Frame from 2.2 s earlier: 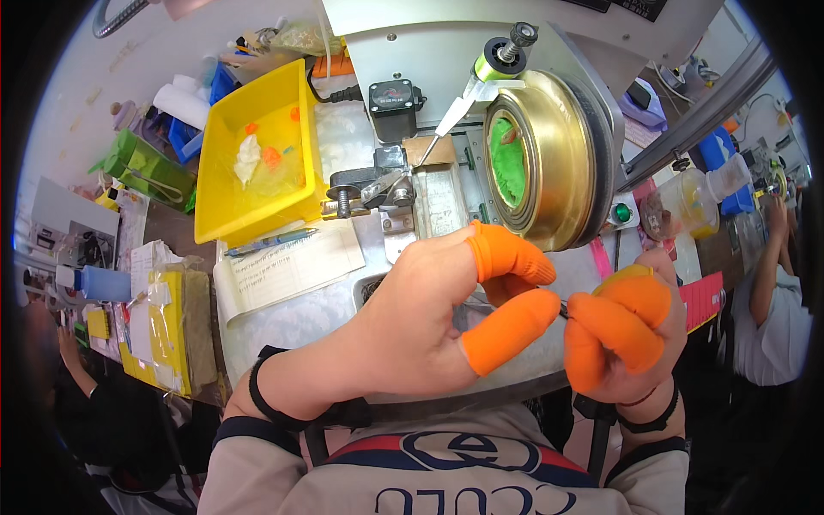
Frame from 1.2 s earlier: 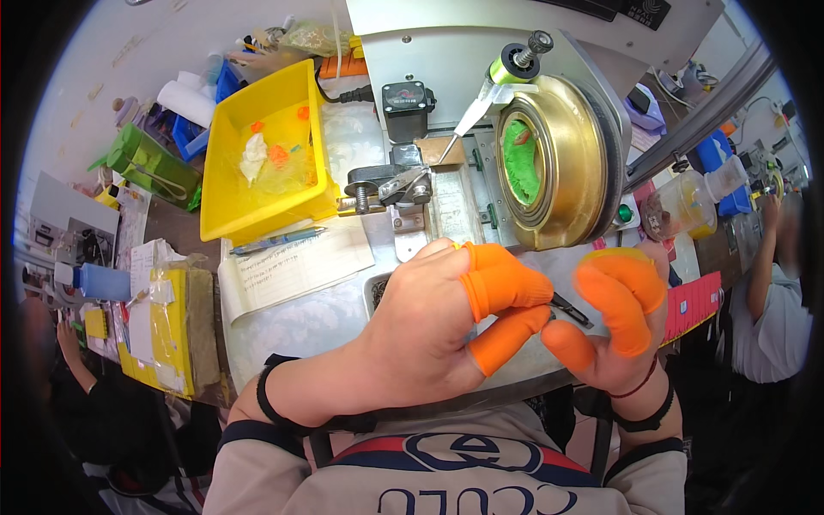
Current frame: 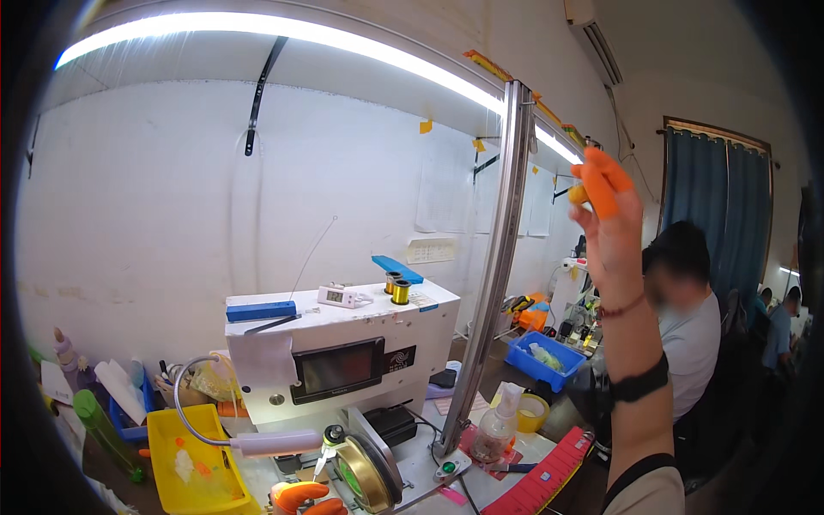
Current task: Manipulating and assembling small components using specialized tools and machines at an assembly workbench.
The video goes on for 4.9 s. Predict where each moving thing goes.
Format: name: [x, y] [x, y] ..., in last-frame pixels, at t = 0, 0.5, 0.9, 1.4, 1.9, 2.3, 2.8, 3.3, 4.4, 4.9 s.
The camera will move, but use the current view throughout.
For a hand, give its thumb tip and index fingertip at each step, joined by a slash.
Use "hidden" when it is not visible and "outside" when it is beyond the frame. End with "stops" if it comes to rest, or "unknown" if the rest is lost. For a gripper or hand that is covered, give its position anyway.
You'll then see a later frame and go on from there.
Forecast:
small fishing hook with thin line: hidden hidden hidden [373, 510] [377, 513] [375, 512] outside outside outside hidden
left hand: [337, 507]/[337, 501] [318, 508]/[317, 502] [350, 514]/[347, 499] outside/[365, 512] outside/[369, 513] outside outside outside outside outside
right hand: [590, 177]/[585, 159] [545, 115]/[550, 110] [426, 432]/[398, 419] outside/[376, 500] outside/[381, 508] outside/[380, 514] outside/[387, 509] outside outside outside

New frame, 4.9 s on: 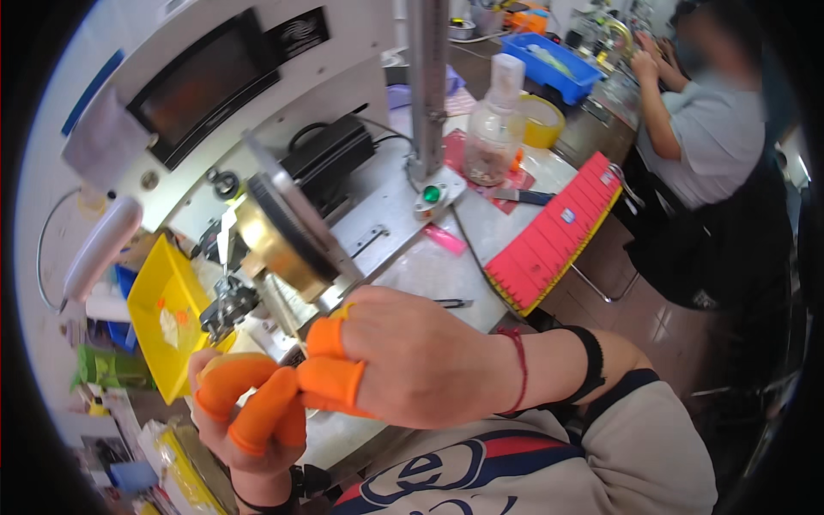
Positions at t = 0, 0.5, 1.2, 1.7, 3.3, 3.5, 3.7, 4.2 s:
left hand: [299, 383]/[293, 371] [411, 352]/[385, 294] [597, 238]/[614, 218] [585, 232]/[595, 213] [311, 387]/[291, 355] [274, 403]/[249, 380] [252, 403]/[229, 382] [284, 396]/[269, 373]
right hand: [335, 392]/[334, 376] [501, 317]/[499, 309] [727, 276]/[732, 271] [600, 229]/[600, 226] [698, 253]/[697, 236] [498, 338]/[505, 308] [326, 395]/[303, 386] [321, 357]/[306, 346]

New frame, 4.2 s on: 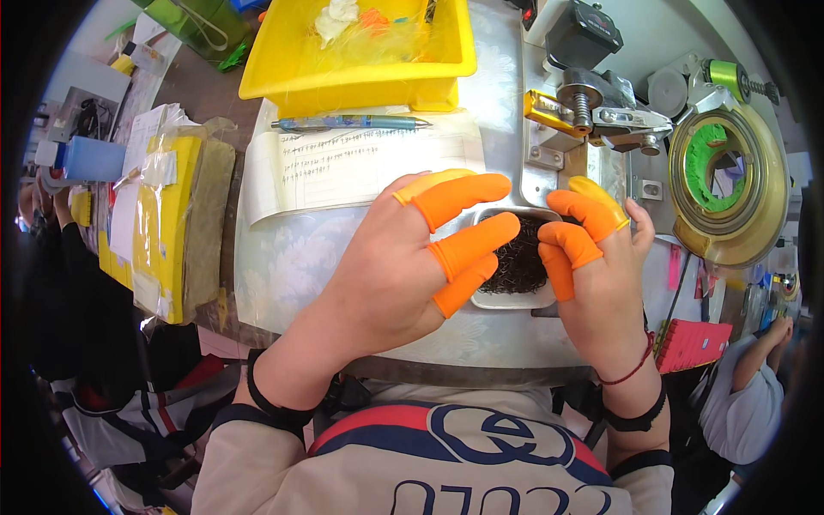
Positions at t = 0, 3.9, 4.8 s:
left hand: [472, 259]/[507, 225] [686, 67]/[684, 70] [663, 66]/[682, 68]
right hand: [548, 254]/[551, 230] [646, 188]/[647, 171] [639, 207]/[641, 190]

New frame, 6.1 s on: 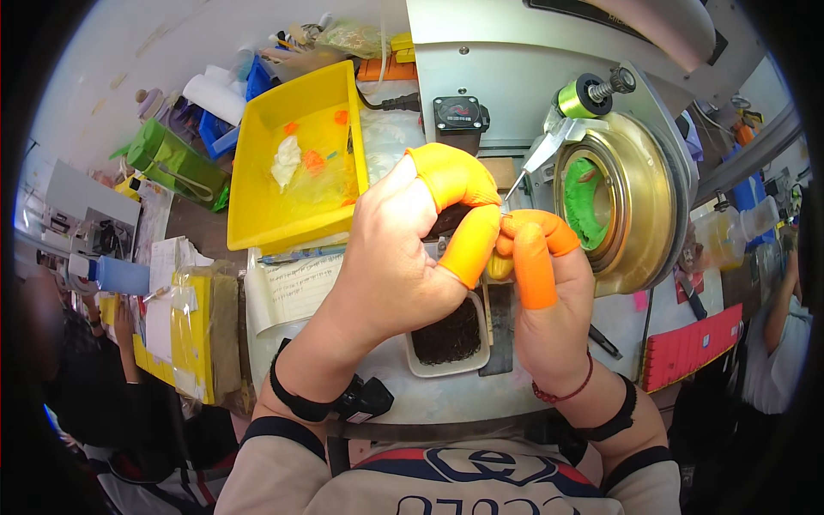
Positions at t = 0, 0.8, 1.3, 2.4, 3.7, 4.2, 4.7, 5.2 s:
left hand: [484, 213]/[484, 206] [461, 214]/[474, 177] [451, 206]/[472, 173] [464, 206]/[483, 196] unknown
right hand: [510, 246]/[504, 220] [514, 214]/[502, 209] [507, 211]/[504, 205] [502, 206]/[494, 198] [499, 209]/[497, 201] [432, 243]/[477, 162] [464, 296]/[506, 203] [548, 409]/[546, 393]

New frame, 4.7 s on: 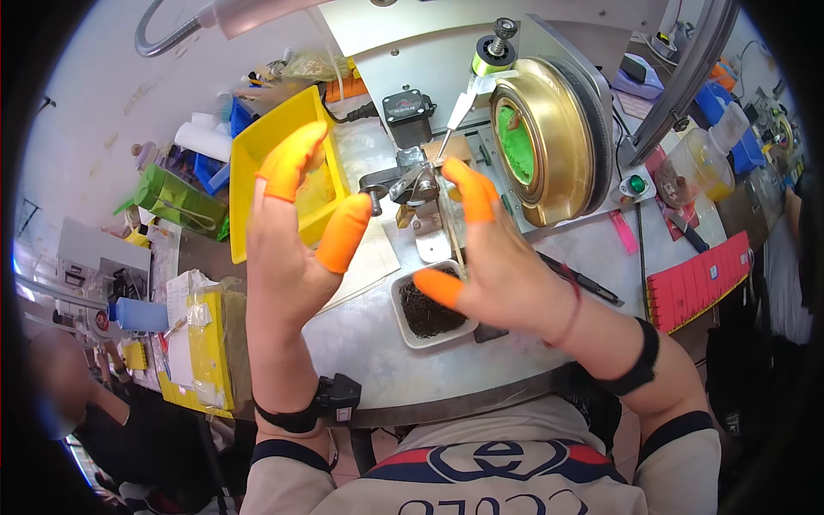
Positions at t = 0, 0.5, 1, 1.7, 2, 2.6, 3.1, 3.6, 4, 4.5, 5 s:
left hand: [369, 201]/[332, 142] [393, 249]/[381, 244] [399, 280]/[375, 274] [637, 346]/[681, 286] [635, 346]/[676, 295] [637, 345]/[667, 299] [657, 372]/[695, 335] [584, 368]/[597, 365] [466, 310]/[472, 233] [460, 236]/[469, 196] [644, 315]/[677, 224]
right hand: [435, 267]/[451, 171] [558, 373]/[550, 356] [624, 355]/[630, 341] [707, 305]/[711, 298] [706, 304]/[710, 299] [712, 298]/[717, 294] [693, 354]/[706, 343] [606, 377]/[617, 349] unknown

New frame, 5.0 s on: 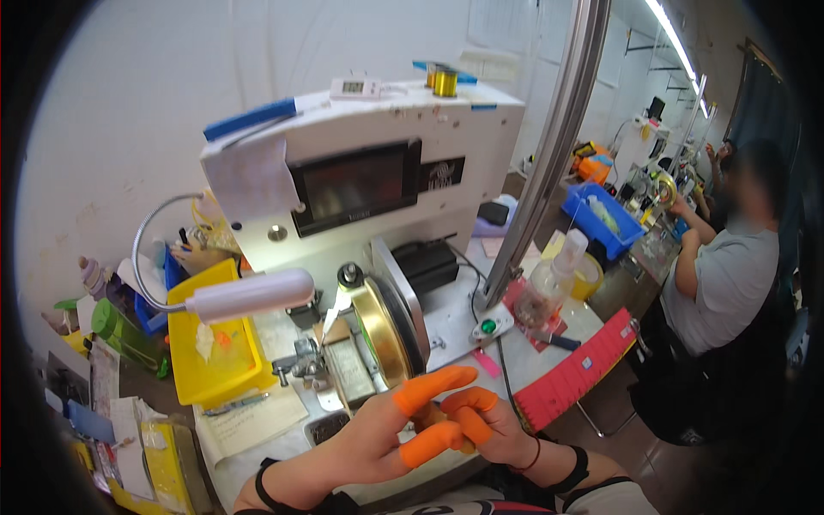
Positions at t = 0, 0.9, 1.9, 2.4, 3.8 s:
left hand: [446, 433]/[462, 378] [381, 423]/[386, 402] [317, 338]/[324, 318] [324, 358]/[323, 335] [221, 370]/[216, 344]
right hand: [461, 410]/[442, 400] [527, 275]/[523, 271] [387, 327]/[373, 317] [378, 331]/[361, 317] [330, 424]/[342, 357]

